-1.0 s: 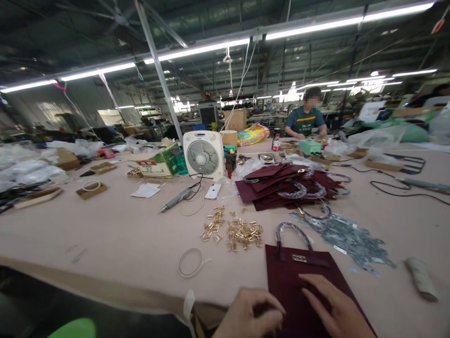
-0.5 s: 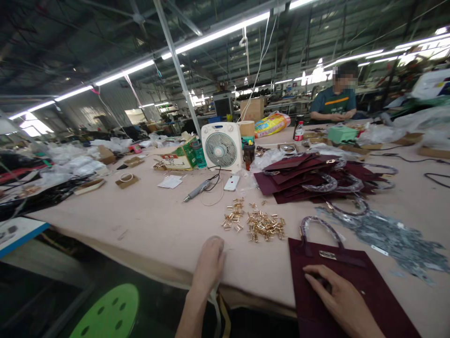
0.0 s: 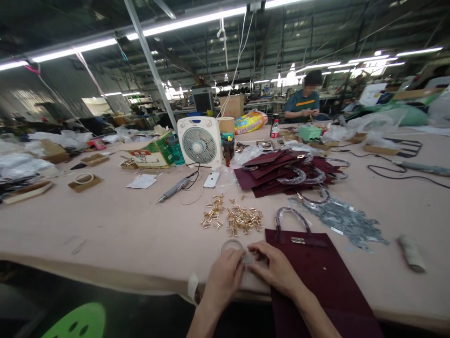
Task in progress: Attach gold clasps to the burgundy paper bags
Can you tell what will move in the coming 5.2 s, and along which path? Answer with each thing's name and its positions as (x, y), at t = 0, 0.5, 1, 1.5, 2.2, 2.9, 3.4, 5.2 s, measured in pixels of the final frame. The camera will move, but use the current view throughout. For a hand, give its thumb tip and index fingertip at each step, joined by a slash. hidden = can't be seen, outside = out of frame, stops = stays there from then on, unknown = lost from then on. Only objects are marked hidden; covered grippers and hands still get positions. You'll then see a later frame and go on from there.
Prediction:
thin roll of clear tape: (233, 252) (232, 249) (231, 248) (229, 248) (187, 243) (182, 246) stops
small gold clasp: hidden hidden hidden hidden hidden hidden (236, 205) (272, 236)
left hand: (241, 265)/(249, 255) (243, 263)/(252, 257) (246, 260)/(251, 261) (243, 256)/(249, 260) (195, 243)/(202, 231) (223, 203)/(225, 202) (237, 203)/(237, 200) (270, 234)/(273, 235)
right hand: (252, 265)/(247, 249) (252, 260)/(248, 263) (253, 260)/(249, 263) (252, 263)/(250, 270) (266, 248)/(266, 250) (265, 244)/(265, 249) (270, 241)/(268, 244) unknown

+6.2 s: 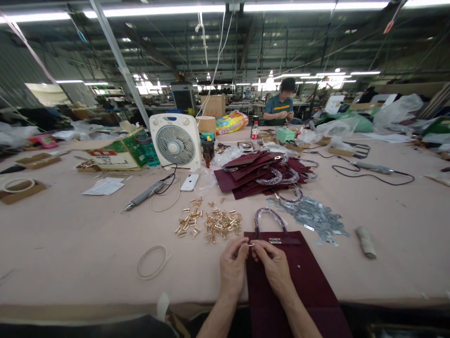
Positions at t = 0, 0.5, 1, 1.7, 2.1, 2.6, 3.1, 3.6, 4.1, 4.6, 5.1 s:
burgundy paper bag: (292, 284) (292, 284) (292, 284) (292, 284) (292, 284) (292, 284) (292, 284) (292, 284) (292, 284) (292, 284) (281, 280)
small gold clasp: (250, 245) (254, 248) (252, 248) (252, 241) (250, 244) (251, 249) (252, 249) (251, 252) (259, 257) (266, 256) (292, 246)
left hand: (247, 244)/(248, 240) (260, 255)/(254, 238) (249, 246)/(251, 243) (251, 248)/(249, 240) (248, 250)/(247, 241) (251, 252)/(250, 242) (251, 251)/(252, 245) (251, 254)/(254, 246) (257, 262)/(263, 253) (259, 264)/(268, 257) (255, 245)/(244, 227)
right hand: (255, 245)/(249, 244) (260, 244)/(256, 249) (255, 246)/(254, 240) (256, 248)/(255, 240) (255, 251)/(252, 244) (256, 255)/(257, 252) (256, 256)/(255, 256) (256, 254)/(254, 250) (261, 254)/(259, 256) (266, 260)/(261, 252) (291, 250)/(287, 241)

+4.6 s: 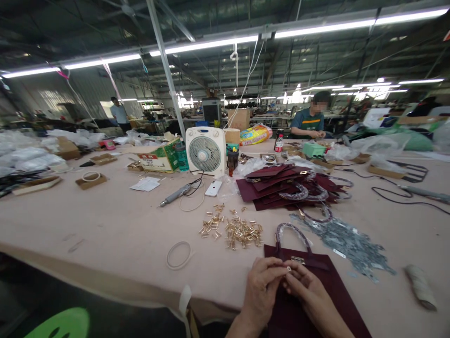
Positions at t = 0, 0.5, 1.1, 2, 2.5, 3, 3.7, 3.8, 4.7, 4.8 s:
burgundy paper bag: (313, 298) (305, 295) (313, 300) (309, 302) (310, 305) (315, 310) stops
small gold clasp: (288, 269) (318, 267) (327, 262) (319, 261) (320, 265) (324, 270) (316, 273) (316, 275) (317, 256) (316, 257)
left hand: (282, 276)/(291, 271) (276, 257)/(265, 238) (288, 247)/(292, 248) (286, 250)/(283, 249) (279, 245)/(275, 240) (284, 255)/(292, 250) (302, 263)/(297, 258) (301, 260)/(297, 257) (280, 247)/(287, 245) (278, 248)/(282, 245)
right hand: (288, 274)/(283, 266) (316, 270)/(312, 261) (331, 267)/(329, 259) (321, 268)/(318, 257) (320, 270)/(319, 259) (319, 268)/(318, 262) (310, 270)/(309, 268) (307, 271)/(305, 268) (314, 256)/(312, 252) (314, 258)/(310, 253)

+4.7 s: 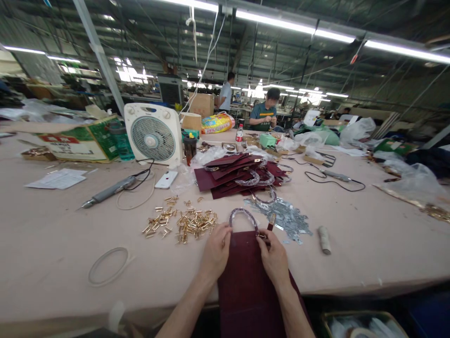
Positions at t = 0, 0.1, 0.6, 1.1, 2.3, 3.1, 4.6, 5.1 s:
burgundy paper bag: (252, 284) (252, 284) (254, 282) (254, 278) (255, 278) (257, 280) (253, 268) (257, 280)
small gold clasp: (261, 236) (260, 236) (253, 240) (255, 237) (252, 240) (251, 239) hidden hidden
small gold clasp: hidden hidden hidden hidden hidden hidden (209, 227) (222, 216)
left hand: (229, 234)/(235, 231) (227, 236)/(231, 231) (218, 234)/(220, 227) (234, 238)/(243, 238) (232, 241)/(241, 237) unknown
right hand: (258, 236)/(257, 232) (258, 238)/(256, 234) (255, 244)/(252, 238) (257, 240)/(255, 234) (257, 244)/(249, 237) (257, 247)/(244, 239) (217, 232)/(208, 235) (223, 217)/(219, 214)

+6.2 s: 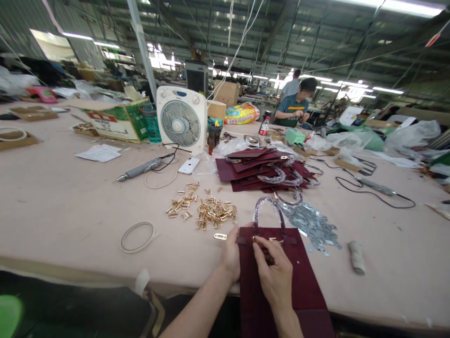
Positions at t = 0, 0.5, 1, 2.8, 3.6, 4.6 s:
burgundy paper bag: (280, 279) (281, 279) (277, 267) (284, 273) (277, 283) (270, 284)
small gold clasp: (255, 239) (253, 242) (250, 242) (256, 238) (251, 246) (245, 243)
left hand: (240, 224)/(254, 222) (241, 226)/(255, 223) (239, 228)/(253, 227) (241, 221)/(251, 219) (257, 242)/(252, 226) (248, 232)/(245, 224)
right hand: (258, 247)/(255, 241) (254, 250)/(253, 242) (248, 248)/(250, 242) (265, 221)/(256, 212) (296, 240)/(287, 233) (292, 242)/(287, 238)

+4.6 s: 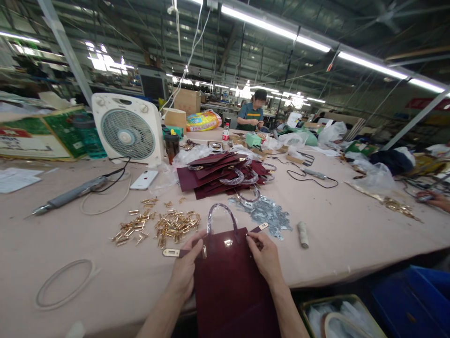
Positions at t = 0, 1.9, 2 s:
small gold clasp: (205, 252) (206, 259) (205, 265)

